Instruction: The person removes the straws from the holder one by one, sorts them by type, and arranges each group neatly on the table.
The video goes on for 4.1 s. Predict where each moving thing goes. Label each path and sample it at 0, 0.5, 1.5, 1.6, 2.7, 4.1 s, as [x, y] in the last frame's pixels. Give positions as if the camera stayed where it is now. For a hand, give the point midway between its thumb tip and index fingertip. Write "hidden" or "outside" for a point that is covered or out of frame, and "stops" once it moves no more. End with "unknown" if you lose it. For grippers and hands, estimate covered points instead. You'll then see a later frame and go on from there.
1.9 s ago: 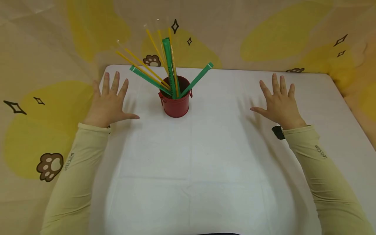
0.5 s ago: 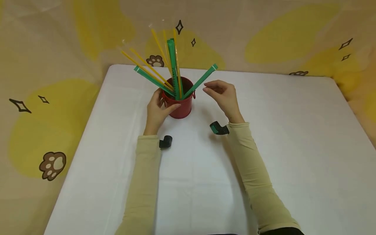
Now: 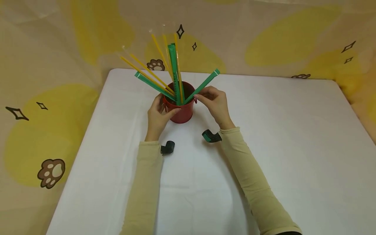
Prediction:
green paper-wrapped straw: [199, 89] [199, 88] [218, 79] [224, 77] [239, 74] [212, 109]
right hand: [193, 94] [195, 93] [218, 80] [223, 77] [241, 73] [211, 100]

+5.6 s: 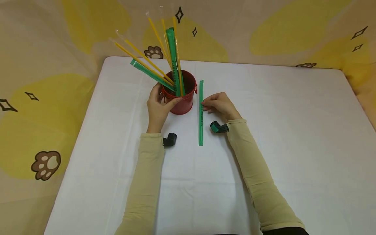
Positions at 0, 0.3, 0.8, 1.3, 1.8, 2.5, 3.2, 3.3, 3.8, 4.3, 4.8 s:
right hand: [200, 103] [200, 105] [199, 106] [198, 107] [200, 106] [201, 102] [203, 84] [202, 81] [190, 70] [175, 64] [170, 64]

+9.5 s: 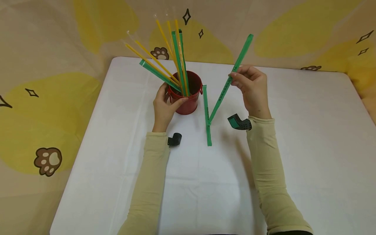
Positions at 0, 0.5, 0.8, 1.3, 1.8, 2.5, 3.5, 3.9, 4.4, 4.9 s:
green paper-wrapped straw: [230, 80] [224, 97] [222, 102] [218, 106] [215, 109] [212, 112] stops
right hand: [231, 73] [224, 86] [221, 90] [217, 94] [214, 97] [209, 99] stops

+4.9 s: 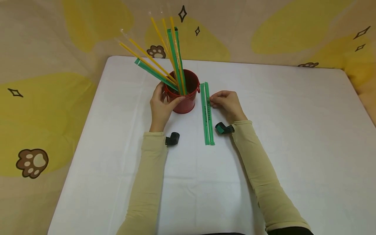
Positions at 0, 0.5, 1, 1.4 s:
right hand: [208, 98] [208, 92] [200, 70] [189, 60]

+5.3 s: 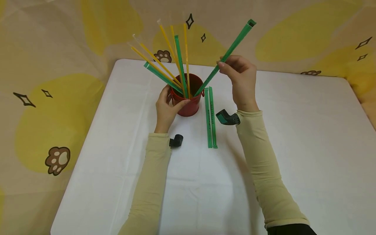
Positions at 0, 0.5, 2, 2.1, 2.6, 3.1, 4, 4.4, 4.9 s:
green paper-wrapped straw: [221, 63] [236, 61] [229, 94] [227, 98] [221, 110] [218, 116] stops
right hand: [218, 61] [235, 60] [228, 87] [226, 91] [218, 101] [215, 106] stops

